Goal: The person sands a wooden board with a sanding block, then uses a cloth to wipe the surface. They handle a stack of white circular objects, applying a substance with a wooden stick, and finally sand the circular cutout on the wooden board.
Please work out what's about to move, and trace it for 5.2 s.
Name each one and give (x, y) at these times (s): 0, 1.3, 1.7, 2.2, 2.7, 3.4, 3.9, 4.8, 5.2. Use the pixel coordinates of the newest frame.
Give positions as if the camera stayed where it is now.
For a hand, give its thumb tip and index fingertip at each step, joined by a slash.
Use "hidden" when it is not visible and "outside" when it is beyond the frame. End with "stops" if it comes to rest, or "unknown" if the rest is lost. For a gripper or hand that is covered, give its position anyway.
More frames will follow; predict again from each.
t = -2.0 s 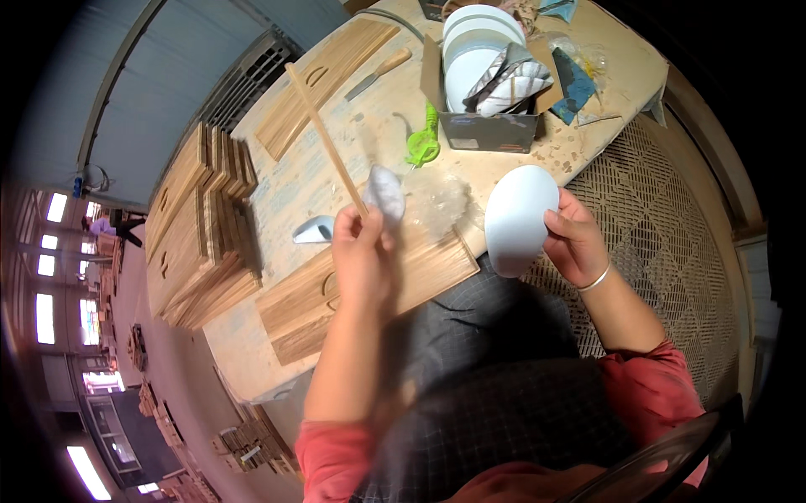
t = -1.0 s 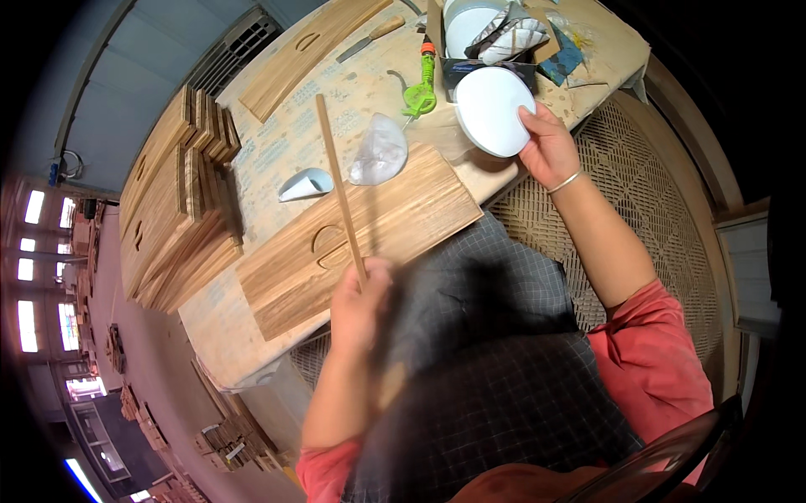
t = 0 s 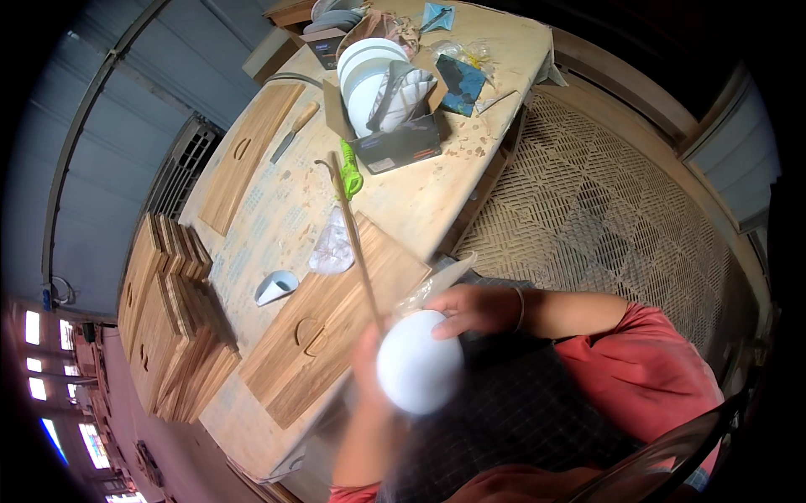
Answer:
thin wooden stick: (356, 245) (414, 76) (396, 37) (440, 66) (396, 162) (407, 312) (404, 377) (411, 306) (410, 303)
white sanding disc: (419, 361) (448, 196) (403, 147) (437, 139) (494, 217) (382, 319) (355, 330) (414, 310) (412, 302)
clear plastic wrapper: (435, 283) (468, 139) (442, 100) (445, 113) (447, 126) stops
left hand: (399, 325)/(401, 327) (391, 118)/(372, 117) (385, 94)/(367, 96) (397, 122)/(387, 118) (415, 244)/(402, 220) (410, 384)/(412, 368) (407, 395)/(415, 382) (383, 385)/(409, 368) (399, 382)/(405, 366)
right hand: (436, 336)/(427, 331) (458, 176)/(450, 178) (424, 124)/(410, 125) (434, 107)/(426, 104) (509, 188)/(487, 184) (394, 276)/(390, 260) (370, 285)/(362, 286) (389, 277)/(367, 286) (397, 275)/(365, 283)

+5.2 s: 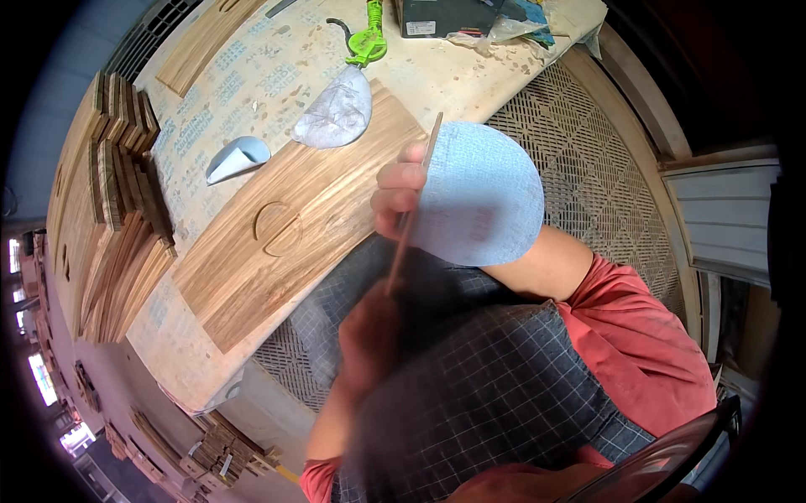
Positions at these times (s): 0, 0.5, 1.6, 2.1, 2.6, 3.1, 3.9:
thin wooden stick: (414, 205) (393, 215) (194, 85) (232, 94) (228, 110) (234, 83) (245, 62)
white sanding disc: (479, 195) (451, 214) (300, 81) (348, 120) (361, 148) (353, 119) (350, 100)
left hand: (385, 303)/(393, 283) (374, 307)/(383, 291) (282, 105)/(287, 104) (331, 143)/(327, 129) (339, 175)/(331, 161) (328, 141)/(325, 125) (326, 112)/(334, 96)
right hand: (459, 155)/(418, 153) (422, 152)/(401, 172) outside outside outside outside outside

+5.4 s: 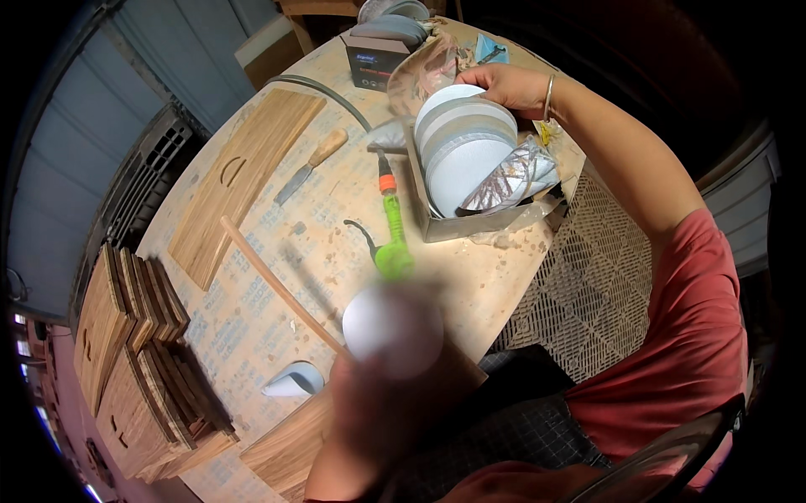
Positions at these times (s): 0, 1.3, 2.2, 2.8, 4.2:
thin wooden stick: (280, 288) (286, 290) (266, 302) (262, 299) (275, 306)
white sanding disc: (393, 331) (395, 329) (375, 331) (371, 337) (395, 344)
cardboard box of white sanding discs: (479, 170) (470, 165) (579, 88) (560, 72) (560, 72)
bundle of worn folded sandpaper: (510, 180) (495, 175) (580, 83) (564, 62) (407, 22)
left hand: (373, 356)/(370, 323) (382, 360)/(379, 323) (360, 352)/(353, 334) (357, 354)/(354, 340) (382, 369)/(369, 352)
right hand: (458, 111)/(453, 106) (502, 129)/(504, 152) (603, 89)/(591, 92) (559, 68)/(588, 62) (420, 20)/(421, 9)

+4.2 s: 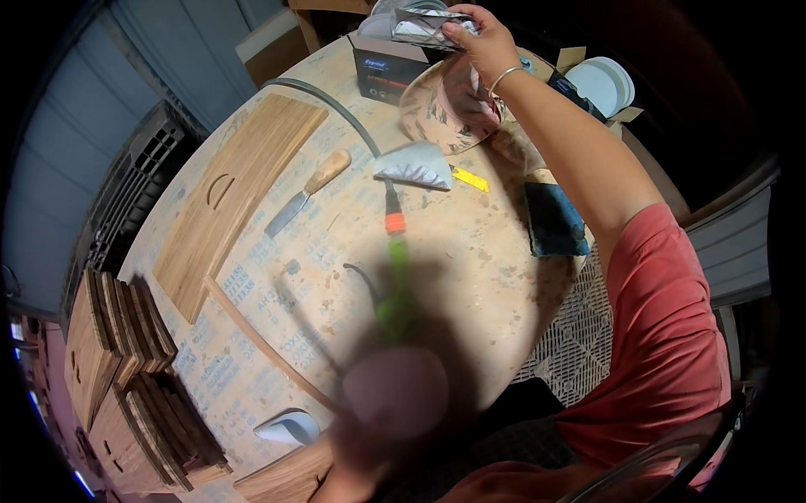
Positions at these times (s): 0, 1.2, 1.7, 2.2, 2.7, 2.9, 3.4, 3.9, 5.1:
thin wooden stick: (267, 347) (281, 313) (285, 346) (296, 331) (279, 329) (275, 335) (301, 337) (314, 336) (322, 317)
white sanding disc: (394, 391) (409, 382) (401, 401) (401, 401) (391, 393) (395, 397) (413, 403) (632, 82) (606, 100)
bundle of worn folded sandpaper: (428, 28) hidden (450, 100) (447, 83) (434, 61) (438, 71) (415, 64) stops
black box of used sanding discs: (394, 63) (390, 88) (397, 127) (391, 121) (396, 124) (394, 138) (385, 161) stops
pink camouflage hat: (451, 107) (451, 107) (451, 107) (458, 150) hidden hidden hidden hidden hidden
left hand: (380, 418)/(366, 397) (396, 416)/(386, 385) (392, 433)/(411, 394) (394, 418)/(399, 382) (384, 405)/(390, 386) (379, 407)/(388, 390) (391, 421)/(388, 389) (380, 414)/(387, 417) (391, 414)/(399, 419)
right hand: (442, 27)/(444, 13) (398, 70)/(388, 63) (457, 108)/(449, 71) (441, 115)/(462, 53) (447, 110)/(434, 85) (463, 100)/(453, 73) (430, 383)/(431, 362) (643, 86)/(639, 74) (393, 135)/(382, 118)

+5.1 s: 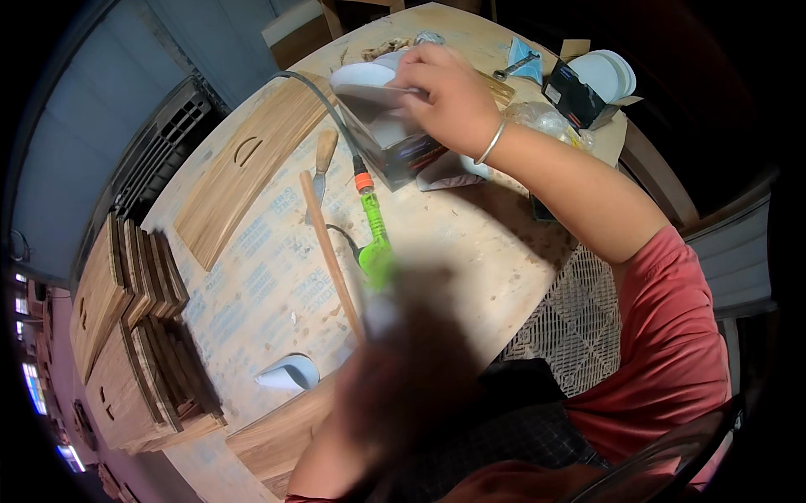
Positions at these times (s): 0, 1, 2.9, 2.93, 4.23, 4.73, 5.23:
thin wooden stick: (332, 259) (346, 255) (348, 248) (351, 245) (355, 254) stops
gray worn sanding disc: (368, 83) (460, 33) (451, 68) (442, 72) stops
white sanding disc: hidden (374, 101) (374, 101) (374, 101) (357, 85) (369, 89) (378, 91)
right hand: (405, 100)/(397, 84) (481, 33)/(473, 12) (471, 80)/(456, 54) (470, 69)/(458, 38) (382, 92)/(374, 78) (377, 92)/(395, 94) (386, 97)/(400, 96)

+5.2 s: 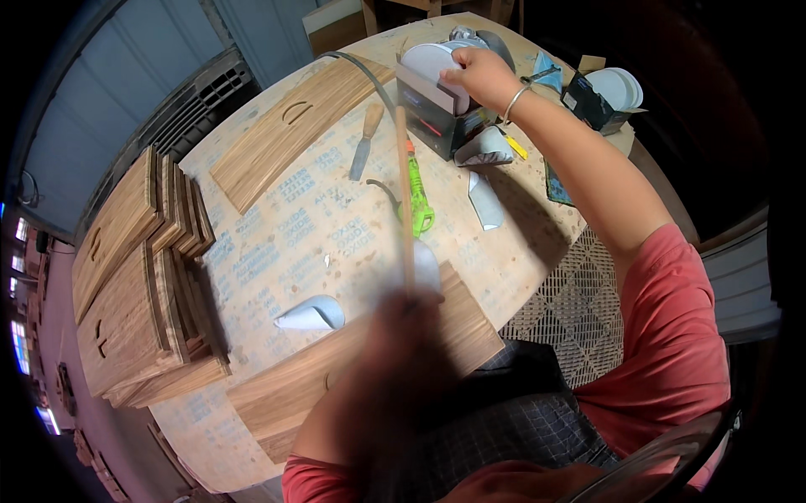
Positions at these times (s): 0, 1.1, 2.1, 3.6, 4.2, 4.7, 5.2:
thin wooden stick: (405, 201) (410, 192) (465, 374) (415, 416) (417, 424) (411, 438) (411, 440)
white sanding disc: (435, 73) (469, 48) (511, 376) (433, 359) (428, 377) (416, 393) (427, 388)
left hand: (430, 300)/(433, 305) (427, 291)/(433, 290) (439, 450)/(445, 441) (407, 439)/(402, 431) (406, 452)/(411, 447) (406, 465)/(408, 456) (398, 468)/(404, 456)
right hand: (443, 77)/(453, 79) (488, 39)/(477, 42) (517, 371)/(489, 359) (477, 381)/(470, 357) (461, 399)/(446, 371) (446, 404)/(430, 383) (442, 393)/(431, 381)

